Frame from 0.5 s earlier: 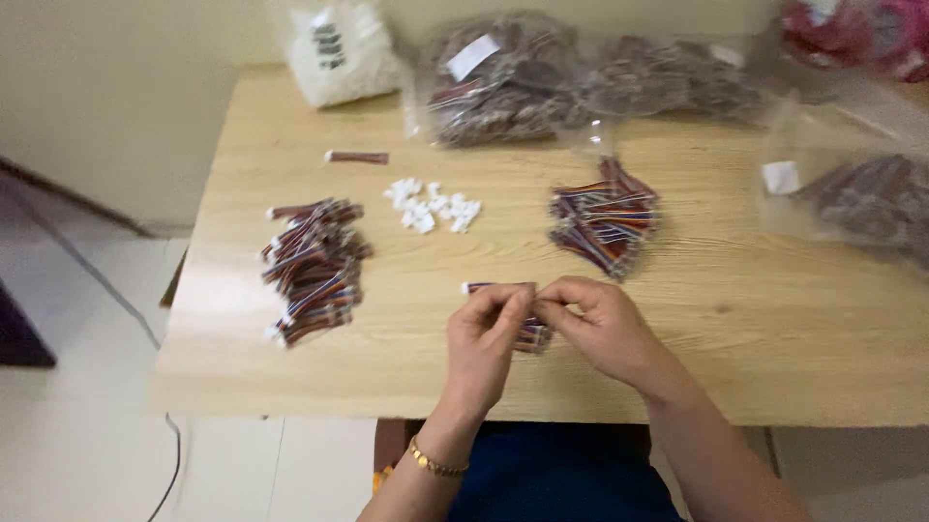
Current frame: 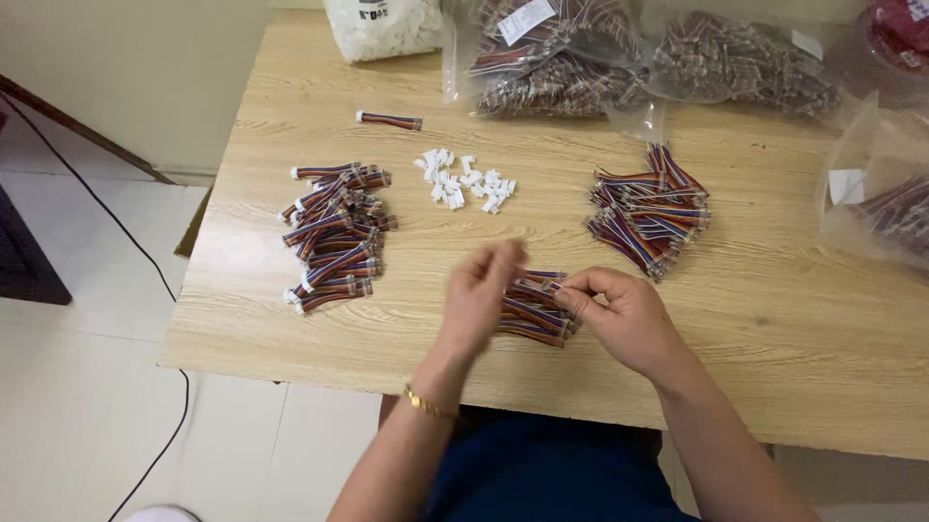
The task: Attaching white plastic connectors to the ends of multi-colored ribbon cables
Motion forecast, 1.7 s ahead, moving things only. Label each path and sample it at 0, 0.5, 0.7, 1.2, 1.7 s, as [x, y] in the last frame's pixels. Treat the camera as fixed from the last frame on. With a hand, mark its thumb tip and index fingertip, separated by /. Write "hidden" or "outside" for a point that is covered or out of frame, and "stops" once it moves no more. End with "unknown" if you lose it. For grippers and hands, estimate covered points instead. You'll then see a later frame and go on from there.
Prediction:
multi-colored ribbon cable: [560, 290] [565, 277] [566, 276] [554, 297] [565, 311]
white plastic connector: hidden [493, 202] [494, 201] [530, 287] [536, 307]
left hand: [513, 244]/[526, 249] [492, 213]/[484, 204] [493, 209]/[487, 199] [526, 297]/[530, 272] [532, 307]/[542, 285]
right hand: [559, 294]/[558, 299] [563, 277]/[559, 285] [562, 276]/[558, 284] [554, 303]/[553, 310] [569, 318]/[568, 328]

